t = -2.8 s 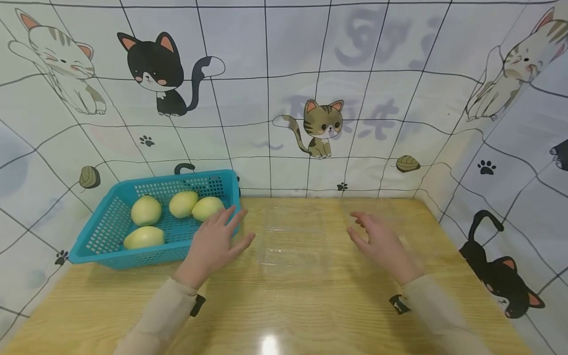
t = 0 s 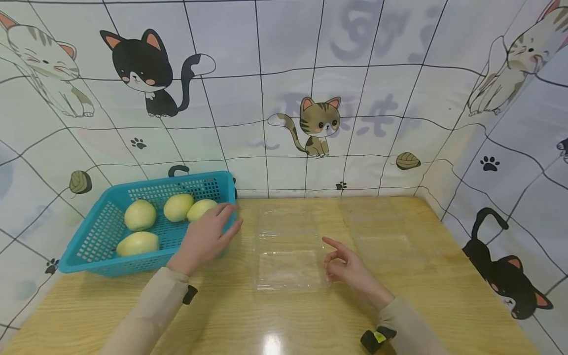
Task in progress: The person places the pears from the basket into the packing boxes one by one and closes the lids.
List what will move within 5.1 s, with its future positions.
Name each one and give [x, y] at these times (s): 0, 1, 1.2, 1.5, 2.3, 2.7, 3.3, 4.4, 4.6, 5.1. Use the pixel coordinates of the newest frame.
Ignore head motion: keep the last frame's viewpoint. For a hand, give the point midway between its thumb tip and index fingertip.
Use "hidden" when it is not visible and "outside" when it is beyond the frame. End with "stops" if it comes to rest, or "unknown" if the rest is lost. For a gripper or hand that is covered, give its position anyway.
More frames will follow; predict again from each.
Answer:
left hand: [243, 214] [226, 198] [226, 194] [226, 188] [216, 183] [218, 194] [216, 202] [214, 208] [216, 206] [219, 206]

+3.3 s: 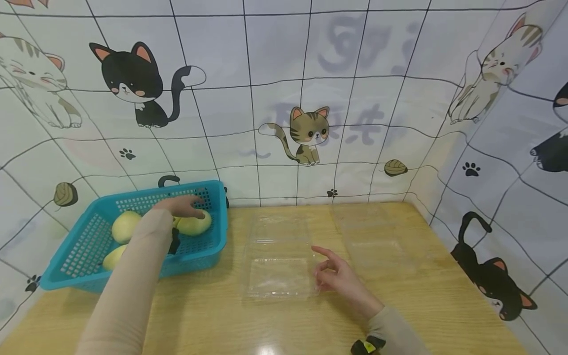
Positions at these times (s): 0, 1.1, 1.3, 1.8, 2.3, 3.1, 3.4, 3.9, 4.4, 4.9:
pale yellow pear: [194, 223] [196, 220] [196, 219] [198, 219] [199, 218] [187, 200] [188, 196] [195, 192] [200, 198] [211, 199]
left hand: [207, 210] [205, 216] [207, 215] [210, 215] [210, 214] [198, 194] [199, 189] [206, 183] [211, 191] [222, 191]

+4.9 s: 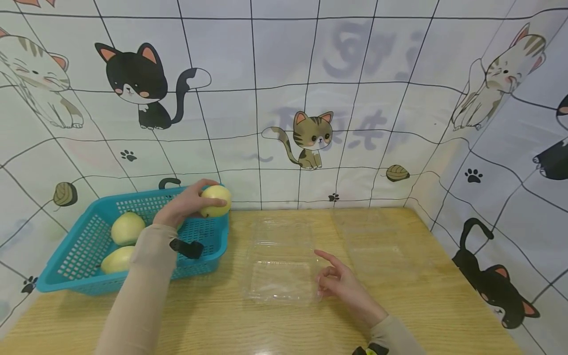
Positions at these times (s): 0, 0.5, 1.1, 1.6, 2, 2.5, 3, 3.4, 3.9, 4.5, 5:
pale yellow pear: [216, 201] [223, 206] [233, 208] [245, 215] [254, 221] [264, 229] [275, 239] [283, 247] [292, 258] [302, 266] [303, 269]
left hand: [225, 193] [233, 198] [242, 200] [254, 206] [265, 214] [275, 223] [287, 234] [295, 241] [303, 251] [311, 257] [311, 260]

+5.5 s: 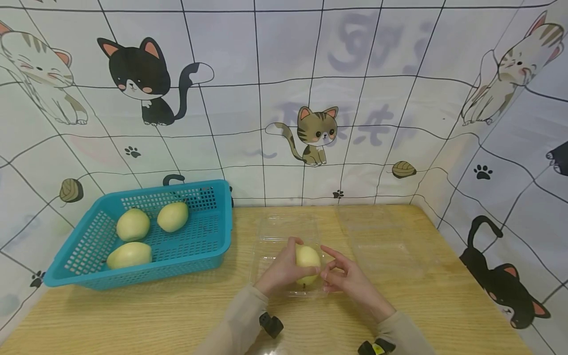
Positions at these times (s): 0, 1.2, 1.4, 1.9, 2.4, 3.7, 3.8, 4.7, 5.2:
left hand: [314, 257] [307, 251] [304, 249] [296, 242] [287, 233] [263, 210] [261, 209] [243, 193] [235, 189]

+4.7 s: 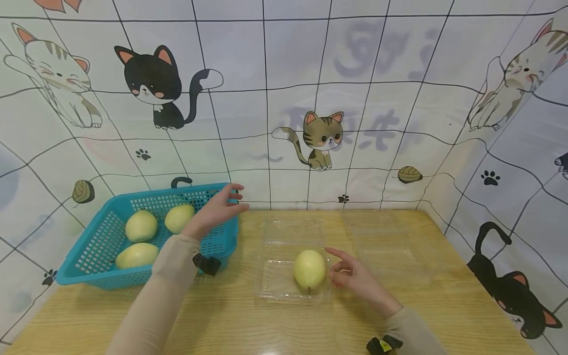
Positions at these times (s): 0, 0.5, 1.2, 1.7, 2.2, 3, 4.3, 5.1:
left hand: [250, 196] [242, 192] [230, 190] [222, 190] [211, 188] [192, 187] [177, 206] [194, 216]

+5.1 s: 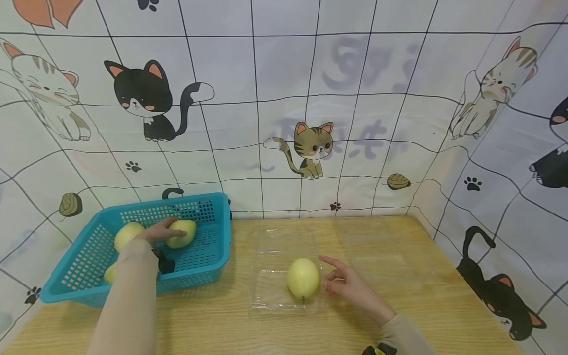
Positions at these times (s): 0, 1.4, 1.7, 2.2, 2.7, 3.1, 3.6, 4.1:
pale yellow pear: [180, 233] [180, 231] [180, 226] [179, 219] [179, 214] [186, 212] [194, 200] [198, 203]
left hand: [185, 227] [185, 225] [185, 219] [184, 211] [184, 206] [190, 202] [198, 191] [201, 194]

